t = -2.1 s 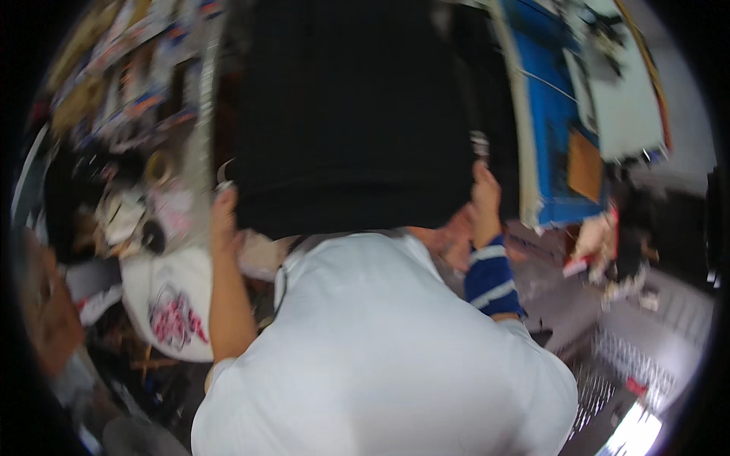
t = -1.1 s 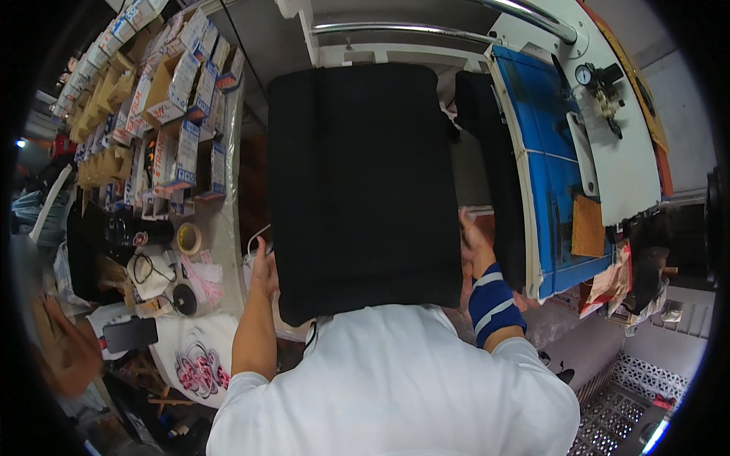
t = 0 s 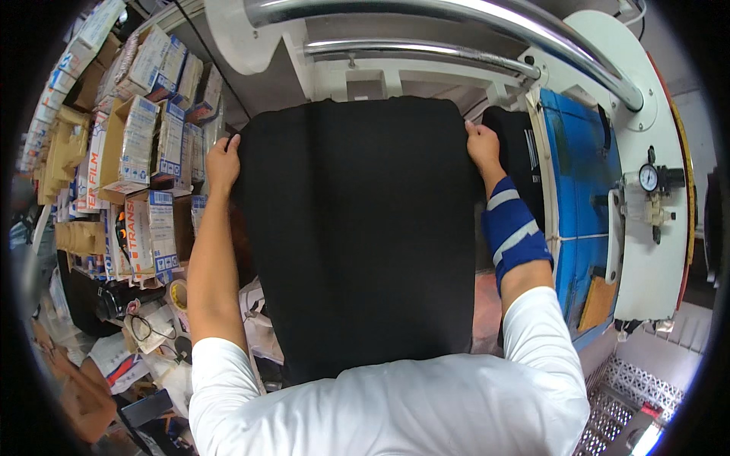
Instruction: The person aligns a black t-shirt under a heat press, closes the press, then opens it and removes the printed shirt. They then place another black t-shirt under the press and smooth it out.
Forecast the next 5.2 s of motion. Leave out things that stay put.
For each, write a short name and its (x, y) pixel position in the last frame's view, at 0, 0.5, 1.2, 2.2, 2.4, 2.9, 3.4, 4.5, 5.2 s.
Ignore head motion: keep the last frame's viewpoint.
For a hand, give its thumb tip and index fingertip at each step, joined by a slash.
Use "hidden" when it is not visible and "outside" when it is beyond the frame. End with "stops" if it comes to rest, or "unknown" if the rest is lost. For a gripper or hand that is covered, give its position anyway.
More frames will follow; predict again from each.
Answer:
left hand: (235, 135)/(230, 136) (260, 144)/(247, 136) (234, 149)/(229, 148) (216, 157)/(235, 150) (215, 162)/(221, 158) (211, 163)/(225, 159) (217, 162)/(223, 160) (261, 319)/(266, 314) (265, 339)/(271, 332)
right hand: (470, 118)/(475, 128) (440, 121)/(454, 113) (468, 128)/(464, 129) (486, 133)/(474, 131) (484, 135)/(489, 139) (479, 139)/(489, 144) (486, 137)/(494, 143) (488, 297)/(479, 298) (487, 306)/(482, 306)

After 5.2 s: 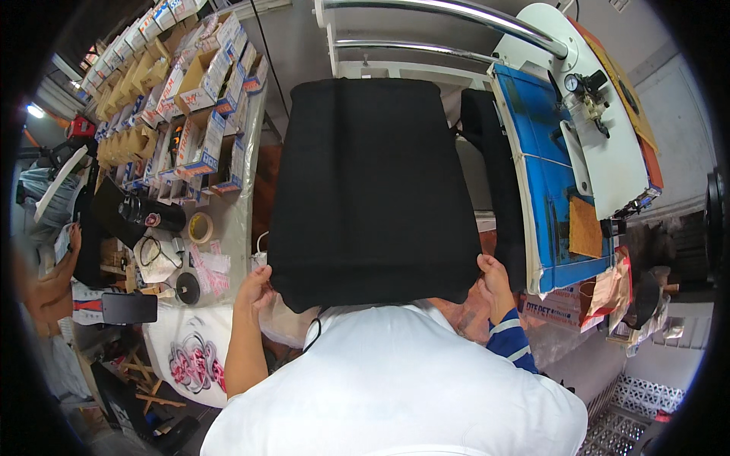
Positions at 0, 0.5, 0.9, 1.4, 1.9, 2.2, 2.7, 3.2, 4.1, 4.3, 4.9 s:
left hand: (270, 267)/(276, 264) (275, 267)/(278, 266) (265, 267)/(276, 261) (269, 266)/(265, 264) (271, 269)/(268, 258) (272, 269)/(268, 261) (302, 266)/(311, 269) (266, 120)/(281, 121) (278, 114)/(275, 119) (281, 119)/(275, 121) (283, 262)/(291, 263)
right hand: (480, 255)/(476, 257) (480, 251)/(473, 257) (478, 252)/(473, 252) (476, 252)/(471, 252) (480, 252)/(474, 251) (479, 250)/(473, 250) (462, 254)/(449, 258) (462, 116)/(457, 120) (460, 106)/(461, 115) (456, 112)/(460, 118) (478, 246)/(466, 249)

